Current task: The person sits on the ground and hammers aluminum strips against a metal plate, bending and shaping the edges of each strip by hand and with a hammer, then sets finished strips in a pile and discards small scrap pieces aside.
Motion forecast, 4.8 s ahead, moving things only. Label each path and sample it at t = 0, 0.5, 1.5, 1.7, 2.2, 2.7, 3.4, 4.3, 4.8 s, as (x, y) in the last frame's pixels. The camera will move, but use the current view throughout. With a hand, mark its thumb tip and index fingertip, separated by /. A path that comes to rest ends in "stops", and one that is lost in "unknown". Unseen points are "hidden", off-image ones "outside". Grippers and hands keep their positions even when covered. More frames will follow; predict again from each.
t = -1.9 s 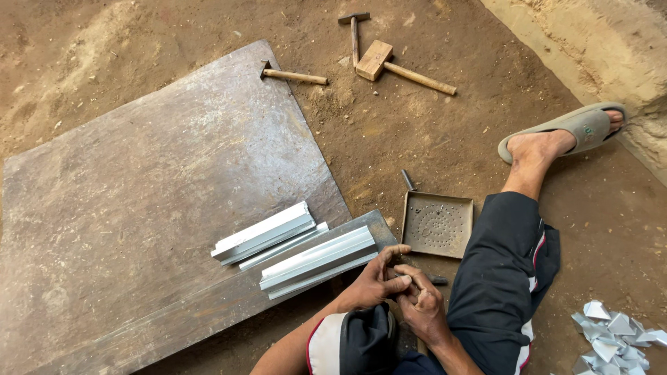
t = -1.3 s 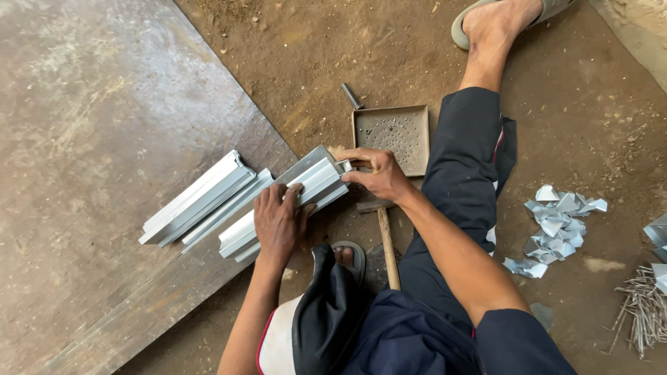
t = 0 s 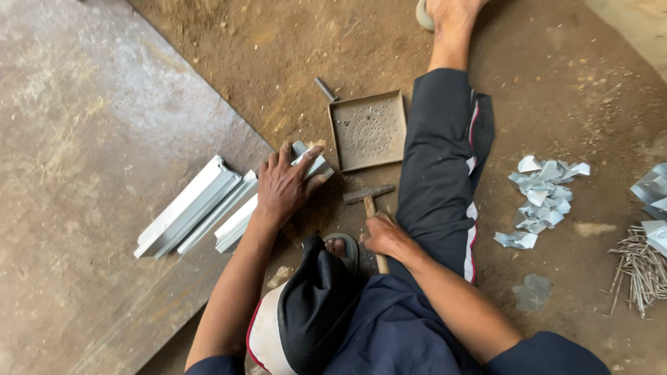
wooden-handled metal hammer: (372, 216) (385, 154) (365, 222) (363, 223) (363, 223) (363, 223) hidden (344, 181) (331, 175)
folded aluminum strip: (273, 200) (274, 193) (272, 193) (271, 192) (269, 190) (266, 187) (259, 178) (266, 185) (265, 186)
left hand: (322, 176)/(314, 143) (321, 160)/(316, 136) (318, 164)/(321, 144) (319, 164)/(321, 145) (319, 156)/(318, 145) (308, 141)/(314, 137) (294, 126)/(306, 137) (303, 130)/(317, 138) (306, 128)/(318, 136)
right hand: (363, 229)/(373, 227) (379, 159)/(382, 185) (354, 205)/(366, 200) (383, 125)/(381, 128) (376, 110)/(377, 112) (326, 176)/(324, 172) (312, 153)/(313, 148) (359, 207)/(369, 219) (346, 197)/(353, 202)

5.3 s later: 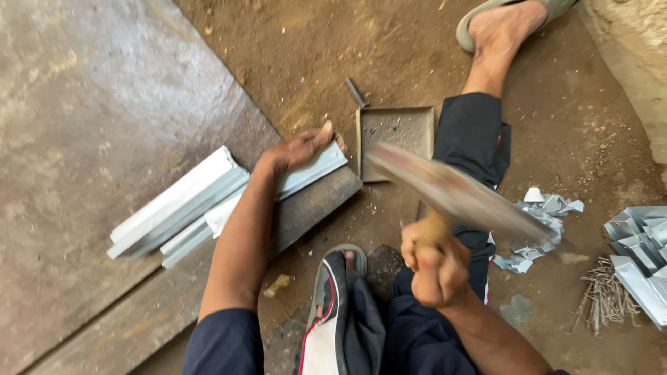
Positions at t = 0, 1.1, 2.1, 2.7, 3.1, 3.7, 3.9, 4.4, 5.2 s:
wooden-handled metal hammer: (440, 217) (435, 209) (430, 180) (415, 236) (401, 245) stops
folded aluminum strip: (281, 185) (271, 180) (318, 220) (320, 225) (318, 224) (315, 223) (313, 225) (323, 237) (314, 227)
left hand: (331, 129)/(331, 138) (328, 169)/(324, 136) (346, 197)/(358, 175) (349, 200)/(358, 178) (348, 200)/(358, 177) (344, 205)/(355, 179) (344, 207)/(352, 181) (350, 226)/(370, 203) (348, 206)/(353, 183)
right hand: (418, 238)/(407, 239) (427, 237)/(436, 259) (416, 197)/(427, 217) (400, 252)/(417, 259) (392, 132)/(388, 134) (375, 155)/(374, 156) (371, 181)/(370, 175) (356, 180)/(353, 176) (352, 179)/(351, 166)

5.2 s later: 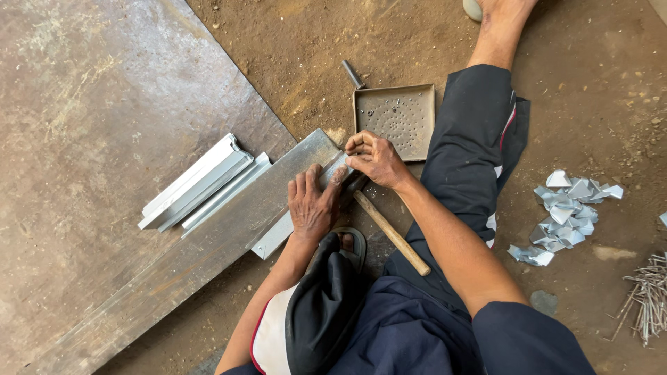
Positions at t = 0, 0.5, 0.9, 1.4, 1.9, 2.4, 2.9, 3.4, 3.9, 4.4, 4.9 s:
wooden-handled metal hammer: (385, 226) (385, 226) (387, 225) (374, 197) (376, 191) (410, 234) (367, 197) (432, 203) (362, 195) (375, 197) (379, 226)
folded aluminum strip: (303, 206) (321, 190) (322, 187) (322, 188) (322, 189) (325, 189) (322, 187) (305, 202) (267, 207) (265, 206) (242, 192)
left hand: (339, 187)/(340, 163) (347, 181)/(344, 144) (348, 180)/(345, 148) (347, 180)/(347, 145) (348, 178)/(345, 145) (349, 179)/(342, 141) (351, 177)/(341, 137) (338, 191)/(331, 158) (300, 197)/(287, 174) (295, 187)/(283, 172) (257, 213)/(243, 182)
right hand: (347, 160)/(347, 148) (352, 162)/(357, 146) (396, 246)/(405, 247) (388, 219)/(398, 233) (388, 216)/(398, 234) (395, 235)/(395, 239) (391, 230)/(394, 234) (425, 225)/(427, 249) (373, 221)/(381, 239) (378, 226)/(398, 243) (384, 230)/(400, 231)

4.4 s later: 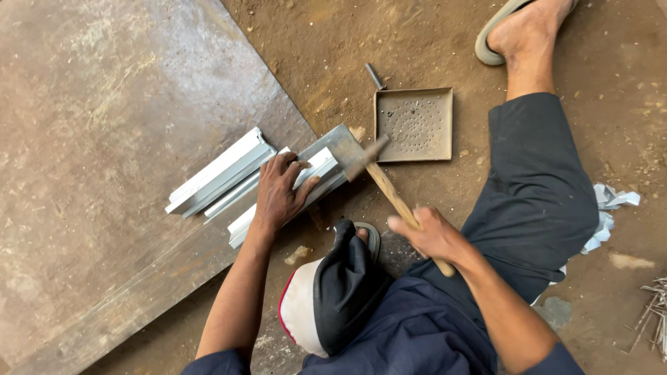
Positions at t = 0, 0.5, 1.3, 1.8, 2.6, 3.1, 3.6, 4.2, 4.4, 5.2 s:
wooden-handled metal hammer: (392, 195) (398, 223) stops
folded aluminum strip: (287, 197) (265, 184) outside hidden hidden hidden hidden outside outside hidden
folded aluminum strip: (219, 172) (219, 172) (219, 172) (219, 172) (277, 178) (370, 160) (378, 132) (293, 190) (257, 210) (255, 205)
left hand: (318, 179)/(307, 164) (280, 203)/(268, 173) (278, 171)/(268, 157) (243, 157)/(209, 127) (276, 204)/(257, 167) (365, 165)/(366, 146) (379, 143)/(364, 123) (315, 197)/(314, 158) (292, 206)/(287, 181) (350, 195)/(356, 184)
right hand: (395, 221)/(413, 239) (401, 224)/(416, 226) outside (624, 113)/outside (448, 194)/(467, 178) (371, 183)/(365, 152) (371, 156)/(386, 127) (470, 185)/(473, 183) (567, 200)/(572, 203) (464, 216)/(451, 212)

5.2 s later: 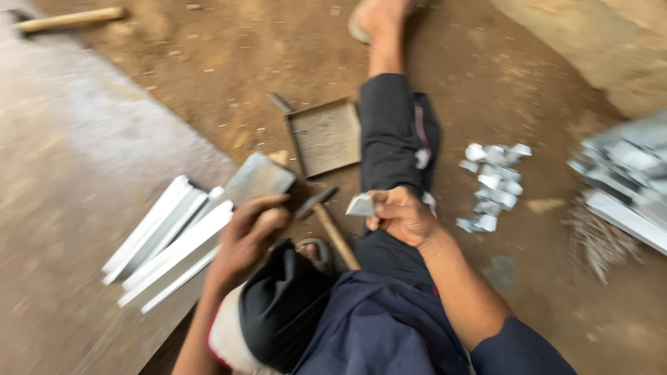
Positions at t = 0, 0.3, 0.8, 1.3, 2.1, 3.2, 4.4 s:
folded aluminum strip: (182, 257) (182, 257) (182, 257) (182, 257) (182, 257) (218, 226) (231, 204)
small folded metal cap: (361, 205) (299, 208) (299, 214) (299, 215) (306, 204) (293, 163) hidden
left hand: (271, 218)/(276, 206) (288, 202)/(293, 207) (290, 206)/(290, 185) (297, 212)/(296, 185) (289, 203)/(296, 204) (254, 214)/(234, 201) (281, 172)/(273, 148)
right hand: (385, 207)/(374, 207) (310, 206)/(304, 200) (299, 221)/(294, 202) (301, 224)/(294, 210) (305, 214)/(300, 190) (295, 178)/(285, 157) (324, 233)/(334, 238)

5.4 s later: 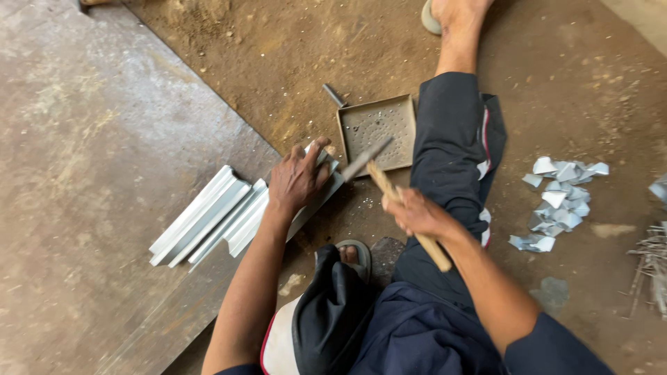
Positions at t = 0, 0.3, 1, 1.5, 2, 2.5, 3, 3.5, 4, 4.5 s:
wooden-handled metal hammer: (394, 198) (376, 231) (371, 233) (371, 233) (371, 233) (371, 233) (372, 226) (346, 184) (337, 181) (340, 173)
folded aluminum strip: (279, 202) (282, 203) (278, 198) (280, 199) (275, 198) (270, 186) (275, 196) stops
left hand: (327, 167)/(324, 142) (328, 168)/(328, 151) (327, 169)/(330, 150) (319, 148)/(321, 147) (314, 143)/(319, 144) (299, 131)/(312, 143) (314, 145)/(324, 150) (312, 138)/(327, 151) stops
right hand: (382, 205)/(386, 209) (364, 204)/(373, 202) (381, 116)/(379, 114) (380, 176)/(380, 172) (334, 180)/(332, 175) (325, 162)/(325, 152) (379, 246)/(389, 249) (368, 210)/(372, 222) (358, 200)/(362, 204) (357, 196)/(364, 205)

